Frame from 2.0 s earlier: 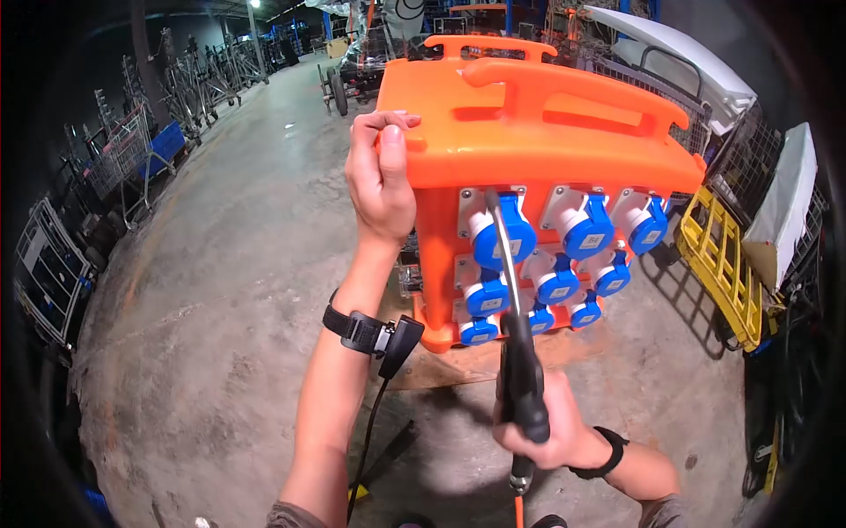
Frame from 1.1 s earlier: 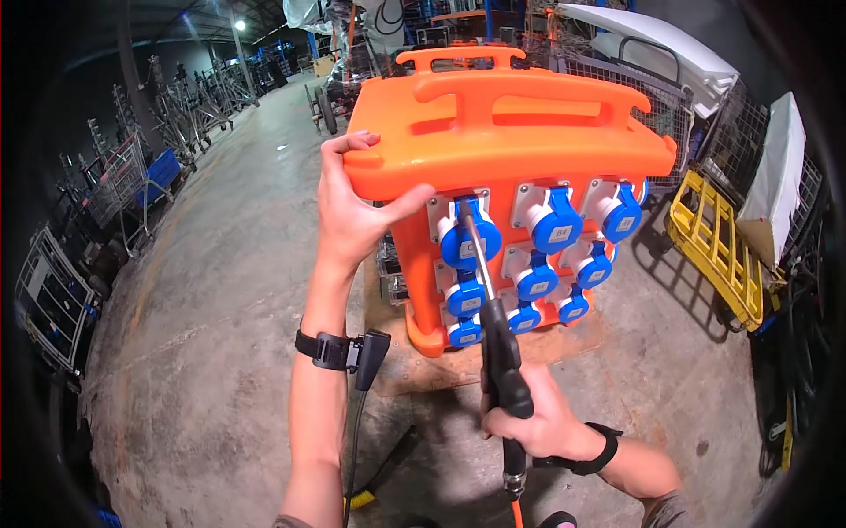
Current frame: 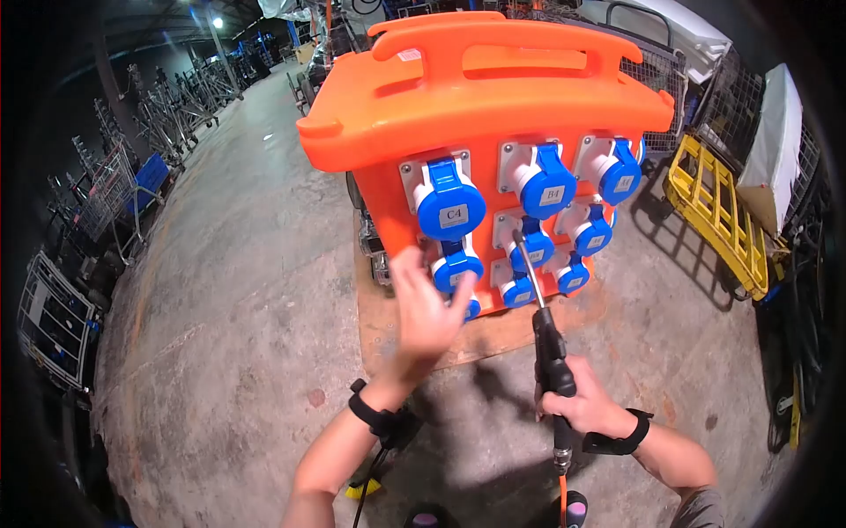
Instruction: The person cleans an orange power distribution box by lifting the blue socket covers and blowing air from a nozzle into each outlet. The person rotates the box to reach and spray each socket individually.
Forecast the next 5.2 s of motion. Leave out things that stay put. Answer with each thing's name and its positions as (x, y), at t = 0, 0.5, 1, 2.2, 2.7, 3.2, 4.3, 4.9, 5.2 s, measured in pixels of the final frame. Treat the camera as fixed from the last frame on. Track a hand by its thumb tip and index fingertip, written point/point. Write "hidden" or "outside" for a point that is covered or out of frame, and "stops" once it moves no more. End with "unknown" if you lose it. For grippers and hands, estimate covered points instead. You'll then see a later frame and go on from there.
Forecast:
black air blow gun: (551, 350) (566, 351) (565, 359) (592, 331) (599, 346) (596, 376) (598, 339) (576, 319) (572, 317)
blue socket cover labeled B4: (549, 193) (549, 193) (549, 193) (549, 193) (549, 193) (566, 187) (566, 154) (564, 162) (563, 161)
left hand: (468, 278)/(423, 249) (485, 265)/(427, 250) (481, 275)/(435, 259) (562, 228)/(524, 195) (572, 251)/(560, 209) (546, 243)/(547, 215) (534, 210)/(559, 171) (525, 212)/(549, 185) (527, 210)/(553, 186)
right hand: (538, 401)/(541, 381) (553, 399)/(559, 381) (551, 411)/(555, 380) (573, 393)/(583, 363) (579, 412)/(580, 385) (576, 436)/(576, 408) (581, 403)/(584, 380) (566, 374)/(567, 354) (560, 369)/(568, 353)

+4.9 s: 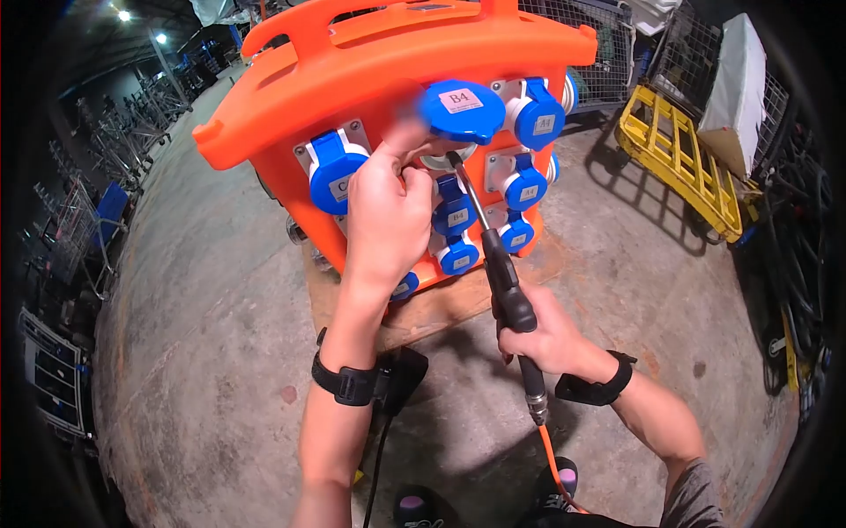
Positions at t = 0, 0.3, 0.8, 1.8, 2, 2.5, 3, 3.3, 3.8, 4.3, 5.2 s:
black air blow gun: (505, 277) (499, 275) (501, 284) (508, 267) (505, 290) (501, 279) (474, 304) (482, 312) (523, 296) (550, 290) (564, 301)
blue socket cover labeled B4: (461, 110) (462, 109) (464, 117) (459, 102) (461, 110) (457, 126) (454, 137) (455, 145) stops
left hand: (416, 169)/(441, 136) (420, 166)/(446, 135) (422, 172)/(444, 141) (442, 151)/(462, 126) (449, 166)/(461, 133) (469, 174)/(484, 155) (483, 188)/(483, 153) (469, 191)/(433, 160) (458, 233)/(448, 190) (472, 216)/(460, 167) (467, 223)/(465, 200)
right hand: (503, 338)/(501, 317) (492, 334)/(501, 315) (494, 339)/(503, 318) (499, 325)/(504, 298) (498, 349)/(505, 319) (496, 341)/(494, 317) (452, 331)/(457, 294) (478, 352)/(481, 326) (515, 342)/(524, 309) (542, 336)/(546, 295) (555, 347)/(555, 312)

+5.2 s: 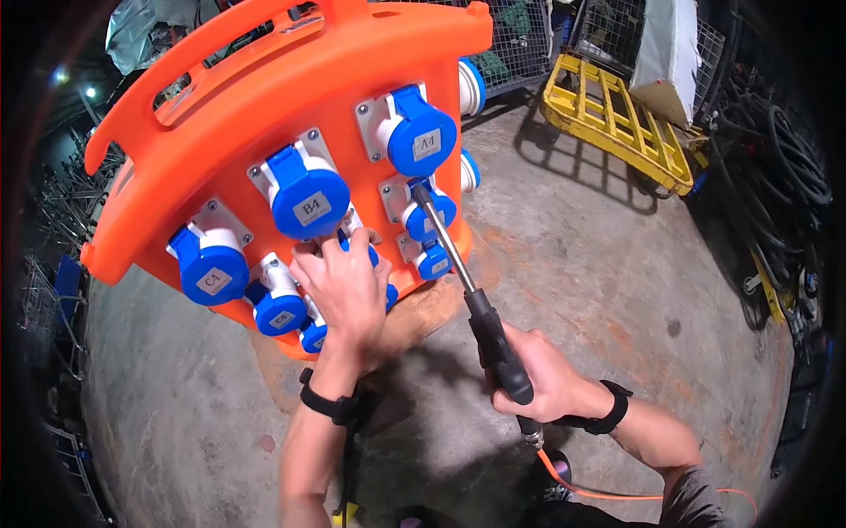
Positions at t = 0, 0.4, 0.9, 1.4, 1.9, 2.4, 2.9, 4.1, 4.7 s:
black air blow gun: (493, 341) (495, 334) (521, 328) (547, 298) (523, 345) (545, 356) (495, 361) (488, 345) (531, 364)
blue socket cover labeled A4: (423, 143) (423, 143) (423, 143) (423, 143) (423, 143) (415, 150) (406, 157) (417, 168) (413, 194)
left hand: (374, 264)/(365, 241) (368, 281)/(365, 258) (389, 277)/(362, 240) (431, 242)/(380, 192) (407, 256)/(417, 217) (368, 228)/(385, 185) (383, 181)/(391, 182) (416, 206)/(369, 154) (424, 244)/(372, 198)
right hand: (491, 394)/(486, 354) (497, 386)/(487, 340) (523, 384)/(510, 338) (532, 365)/(521, 325) (512, 402)/(500, 358) (545, 409)/(534, 365) (492, 402)/(489, 359) (482, 395)/(480, 351) (518, 406)/(515, 368)

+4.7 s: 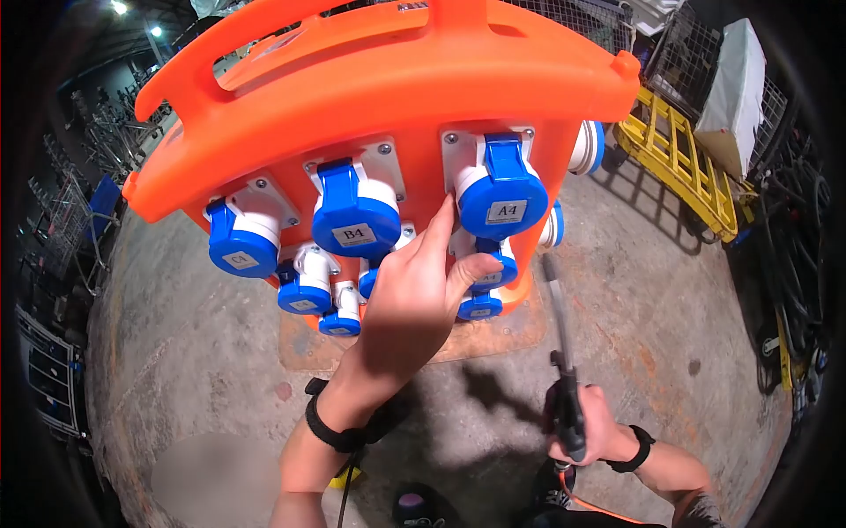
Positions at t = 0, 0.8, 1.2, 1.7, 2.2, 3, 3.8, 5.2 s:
black air blow gun: (567, 403) (536, 419) (520, 424) (544, 420) (565, 411) (575, 400) (559, 442) (545, 401)
left hand: (505, 266)/(452, 198) (484, 322)/(470, 302) (490, 377)/(514, 374) (502, 367)/(512, 375) (475, 330)/(462, 290) (466, 316)/(476, 277) (476, 317)/(468, 313) (466, 287)/(461, 262)
right hand: (543, 442)/(551, 404) (523, 457)/(520, 426) (486, 465)/(494, 424) (503, 475)/(504, 436) (550, 467)/(553, 436) (558, 468)/(560, 438) (556, 477)/(564, 447) (543, 460)/(548, 425)

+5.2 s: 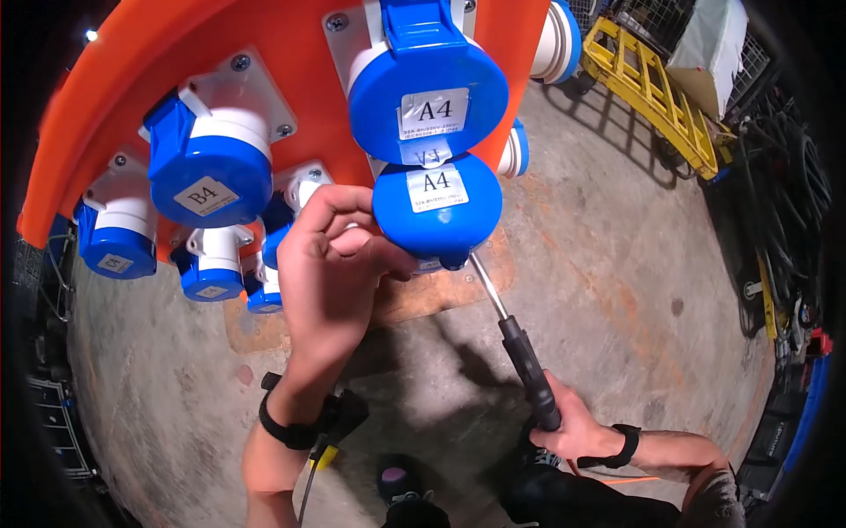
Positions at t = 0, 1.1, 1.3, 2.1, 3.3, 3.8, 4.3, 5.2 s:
black air blow gun: (525, 363) (527, 359) (551, 345) (511, 371) (468, 396) (451, 365) (468, 363) (430, 363)
blue socket cover labeled A4: (436, 202) (448, 211) (450, 209) (428, 217) stops
blue socket cover labeled B4: (276, 248) (276, 248) (276, 248) (276, 248) (290, 266) (293, 268) (296, 262) (263, 258)
left hand: (398, 236)/(387, 203) (427, 246)/(392, 209) (427, 245)/(396, 209) (416, 265)/(421, 232) (291, 310)/(268, 302) (275, 288)/(273, 291) (254, 275)/(282, 278) (207, 278)/(253, 262)
right hand: (529, 434)/(531, 393) (549, 382)/(564, 338) (561, 364)/(581, 325) (533, 402)/(541, 364) (505, 409)/(501, 369) (491, 386)/(492, 342) (494, 385)/(506, 347) (454, 420)/(456, 378)

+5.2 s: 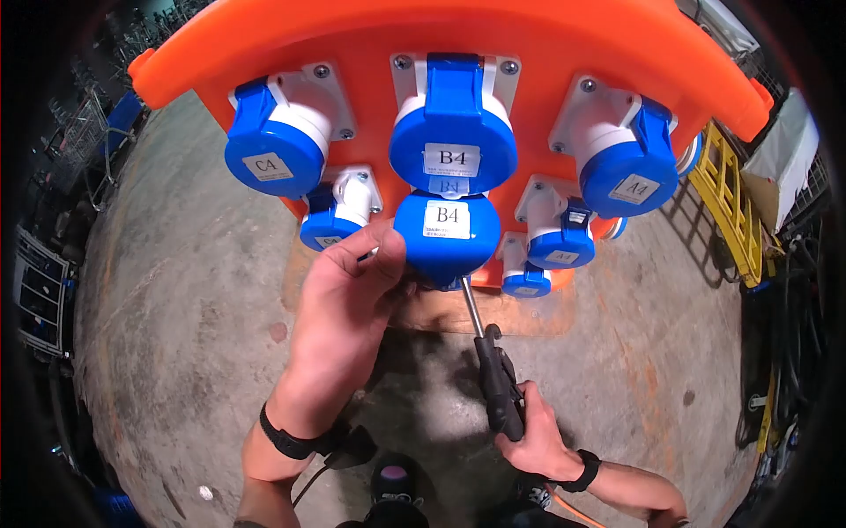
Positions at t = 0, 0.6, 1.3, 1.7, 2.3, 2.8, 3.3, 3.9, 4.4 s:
black air blow gun: (496, 376) (494, 379) (470, 365) (504, 375) (510, 411) (440, 357) (400, 354) (459, 383) (453, 386)
blue socket cover labeled C4: (328, 234) (328, 234) (328, 234) (328, 234) (328, 234) (328, 234) (335, 242) (304, 252) (301, 249)
left hand: (396, 228)/(434, 232) (383, 234)/(422, 240) (386, 235)/(416, 240) (395, 249)/(419, 250) (411, 289)/(393, 253) (353, 266)/(317, 233) (336, 275)/(325, 265) (286, 240)/(299, 268) (298, 235)/(296, 252)
right hand: (499, 433)/(514, 395) (498, 439)/(511, 405) (495, 423)/(507, 382) (513, 425)/(527, 392) (515, 451)/(528, 418) (453, 443)/(455, 407) (416, 446)/(418, 409) (473, 432)/(480, 394) (476, 424)/(481, 382)

